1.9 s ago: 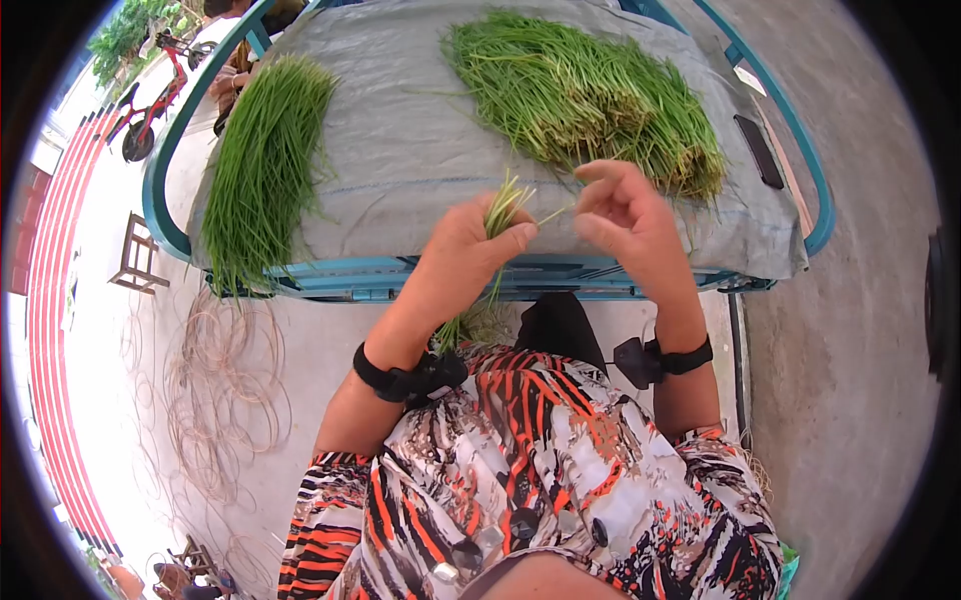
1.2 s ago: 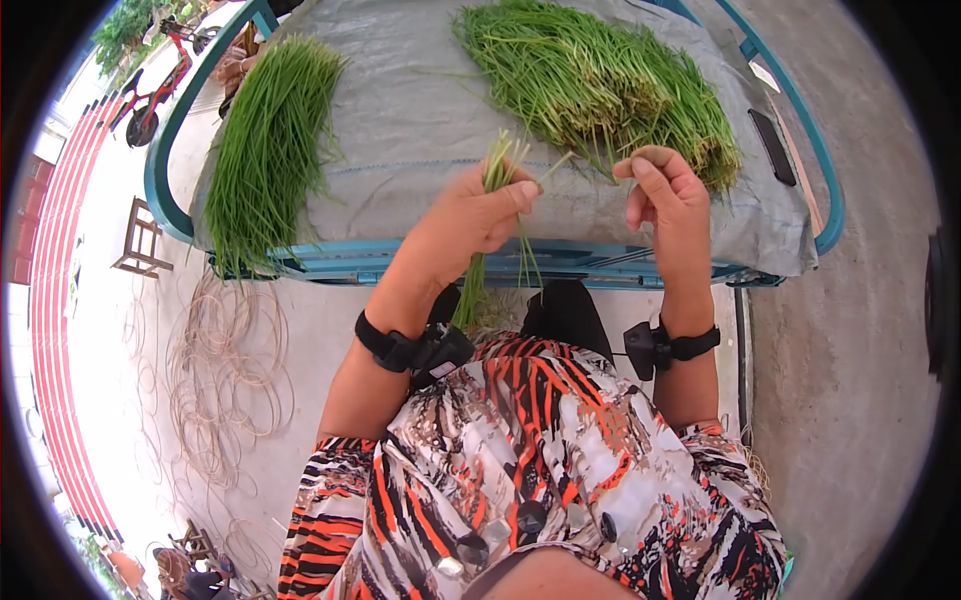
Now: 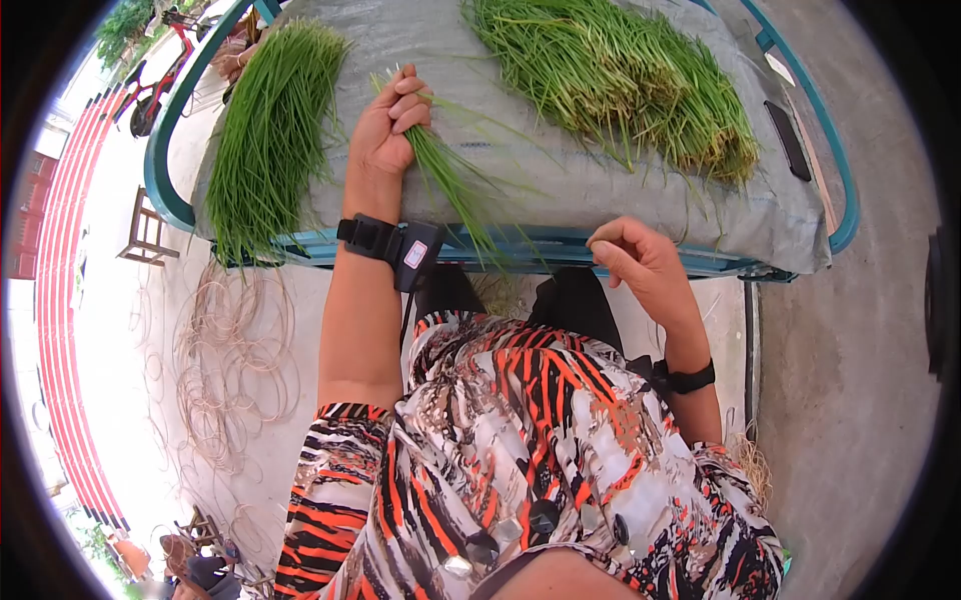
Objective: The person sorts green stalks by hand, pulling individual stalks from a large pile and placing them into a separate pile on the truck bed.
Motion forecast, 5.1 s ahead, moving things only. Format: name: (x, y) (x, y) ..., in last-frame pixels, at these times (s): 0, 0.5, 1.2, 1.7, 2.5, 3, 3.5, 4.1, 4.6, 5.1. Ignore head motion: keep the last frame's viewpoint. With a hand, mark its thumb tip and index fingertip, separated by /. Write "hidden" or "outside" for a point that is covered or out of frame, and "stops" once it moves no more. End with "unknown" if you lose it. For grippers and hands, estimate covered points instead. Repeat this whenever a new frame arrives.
small bunch of green stalks: (435, 162) (436, 161) (436, 159) (436, 160) (434, 155) (440, 163) (332, 129) hidden hidden hidden
right hand: (600, 246)/(596, 249) (588, 221)/(588, 213) (576, 173)/(580, 169) (591, 214)/(599, 215) (564, 208)/(569, 202) (578, 233)/(582, 227) (630, 171)/(621, 167) (609, 177)/(606, 184) (610, 179)/(605, 187) (600, 173)/(593, 183)

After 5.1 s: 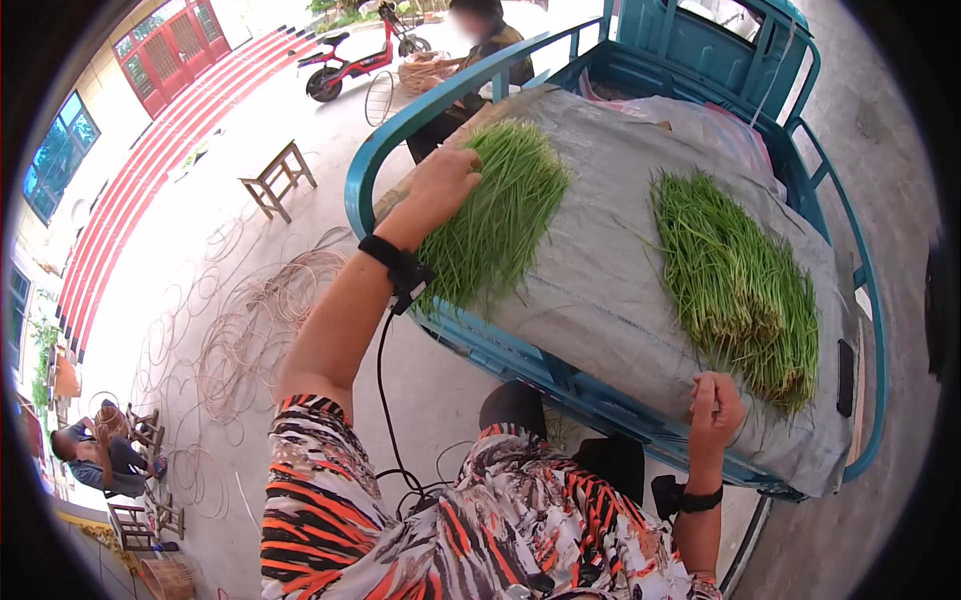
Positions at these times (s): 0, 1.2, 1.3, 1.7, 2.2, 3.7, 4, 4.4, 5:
left hand: (475, 176)/(472, 168) (489, 177)/(485, 175) (488, 179)/(484, 179) (453, 177)/(446, 175) (528, 391)/(542, 376) (696, 331)/(712, 304) (675, 332)/(690, 306) (527, 255)/(526, 241) (466, 246)/(468, 240)
right hand: (705, 381)/(696, 386) (501, 190)/(500, 176) (502, 189)/(500, 181) (500, 188)/(494, 173) (589, 323)/(584, 300) (716, 364)/(685, 355) (710, 362)/(681, 355) stops

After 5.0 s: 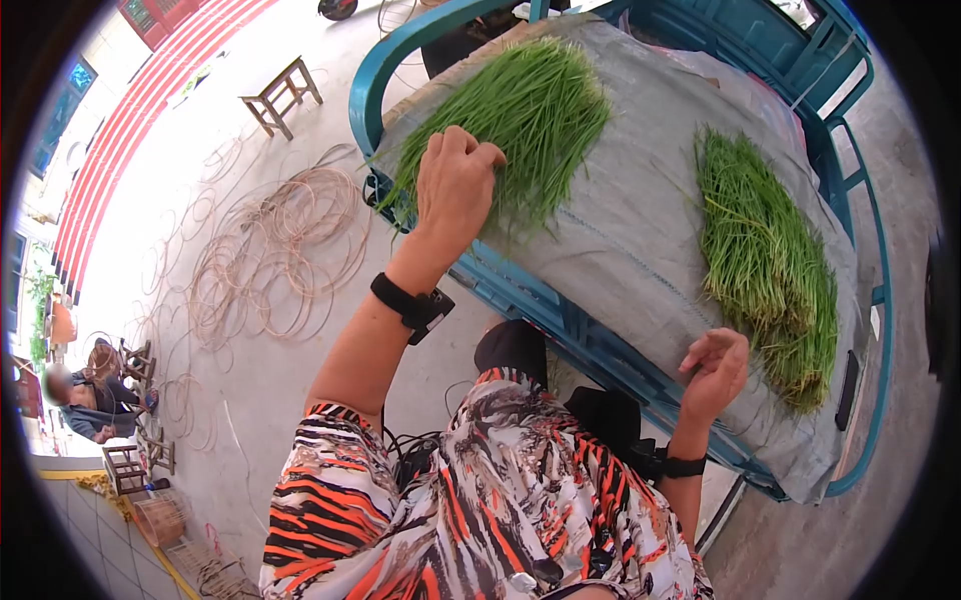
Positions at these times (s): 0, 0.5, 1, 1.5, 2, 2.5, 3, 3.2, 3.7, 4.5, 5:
left hand: (489, 167)/(493, 160) (489, 166)/(494, 155) (507, 170)/(501, 165) (501, 152)/(494, 153) (514, 146)/(510, 142) (517, 128)/(515, 133) (519, 130)/(517, 134) (518, 130)/(515, 135) (510, 128)/(510, 131) (519, 140)/(508, 138) (511, 191)/(503, 183)
right hand: (744, 345)/(713, 333) (742, 345)/(713, 335) (739, 342)/(711, 336) (738, 342)/(711, 334) (732, 338)/(709, 335) (663, 276)/(663, 261) (539, 159)/(545, 149) (528, 154)/(535, 146) (528, 153)/(534, 149) (523, 153)/(531, 153) (530, 150)/(538, 146)

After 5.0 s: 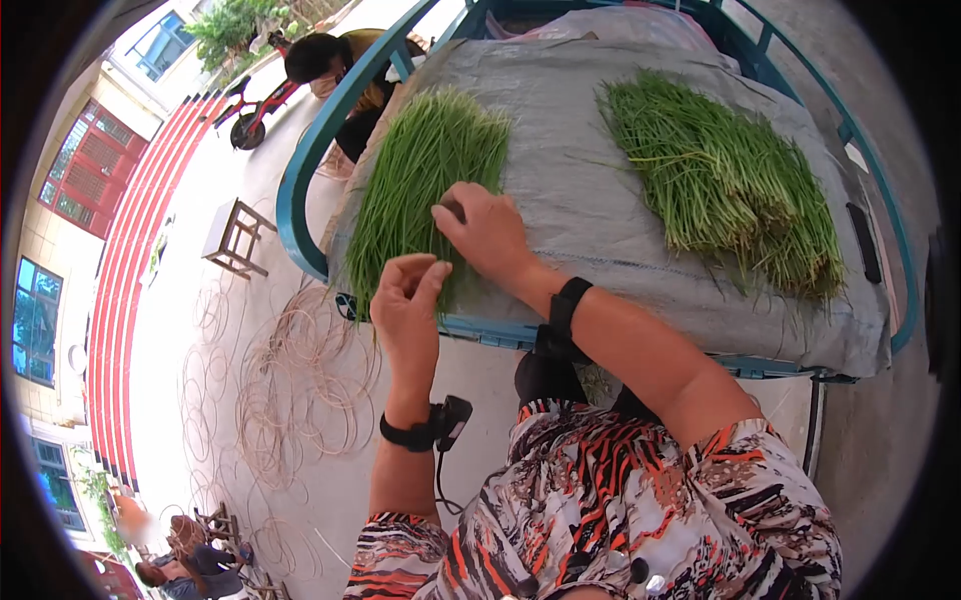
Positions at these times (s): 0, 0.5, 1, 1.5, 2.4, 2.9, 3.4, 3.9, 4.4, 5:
small bunch of green stalks: hidden hidden hidden hidden (616, 201) (603, 198) (588, 239) (590, 224) (608, 208) (561, 224)
left hand: (441, 267)/(432, 262) (619, 379)/(622, 372) (651, 234)/(648, 232) (660, 217)/(646, 232) (602, 188)/(607, 212) (582, 187)/(608, 190) (574, 186)/(602, 219) (577, 178)/(599, 209) (581, 174)/(610, 195) (571, 185)/(592, 221)
right hand: (446, 216)/(451, 207) (677, 293)/(677, 268) (683, 256)/(696, 237) (690, 261)/(693, 231) (640, 217)/(649, 168) (597, 211)/(591, 245) (587, 231)/(575, 263) (593, 223)/(590, 257) (612, 209)/(609, 248) (655, 354)/(659, 366)

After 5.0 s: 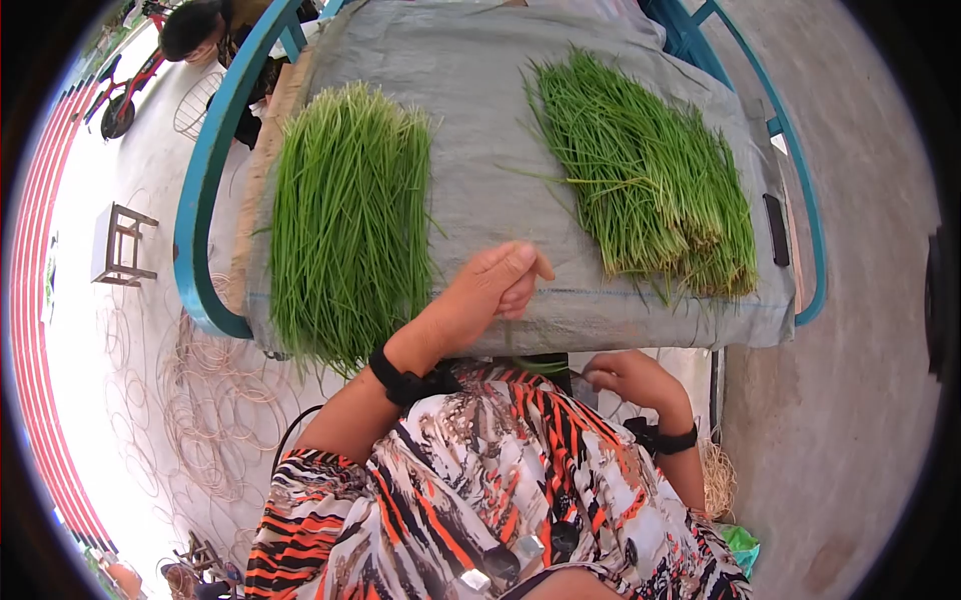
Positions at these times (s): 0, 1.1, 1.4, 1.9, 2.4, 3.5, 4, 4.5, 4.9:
small bunch of green stalks: (518, 292) (531, 295) (533, 294) (575, 310) (550, 302) (565, 299) (566, 326) (527, 286) (540, 287)
left hand: (529, 251)/(547, 286) (555, 276)/(564, 293) (554, 274)/(563, 292) (604, 302)/(614, 303) (571, 294)/(573, 315) (587, 296)/(593, 288) (575, 330)/(562, 330) (548, 281)/(554, 299) (566, 285)/(580, 282)
right hand: (590, 371)/(592, 373) (609, 281)/(622, 279) (618, 272)/(623, 272) (610, 336)/(614, 334) (632, 317)/(630, 323) (611, 342)/(614, 340) (606, 331)/(610, 327) (613, 274)/(621, 267) (620, 328)/(621, 326)

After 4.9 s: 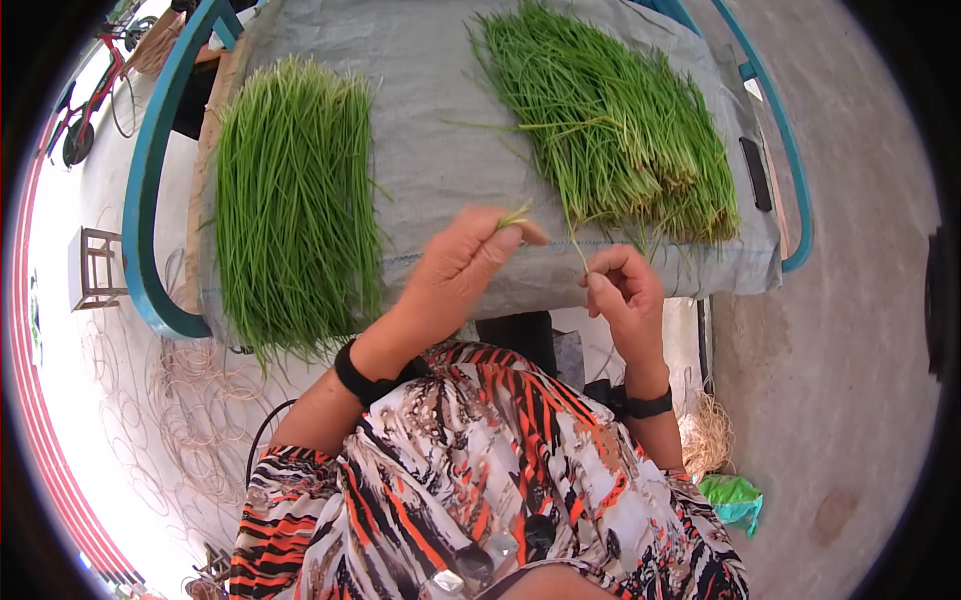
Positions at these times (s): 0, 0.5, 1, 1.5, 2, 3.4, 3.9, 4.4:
small bunch of green stalks: (490, 240) (534, 287) (528, 279) (490, 252) (496, 239) (468, 240) (540, 292) (508, 266)
left hand: (518, 234)/(536, 231) (547, 296)/(541, 296) (544, 286)/(534, 296) (510, 242)/(529, 249) (516, 229)/(535, 236) (486, 225)/(498, 233) (551, 297)/(569, 275) (529, 275)/(534, 274)
right hand: (590, 279)/(591, 278) (581, 293)/(581, 290) (554, 288)/(557, 286) (579, 227)/(590, 217) (586, 277)/(588, 273) (588, 252)/(589, 251) (573, 295)/(575, 288) (630, 276)/(631, 272)

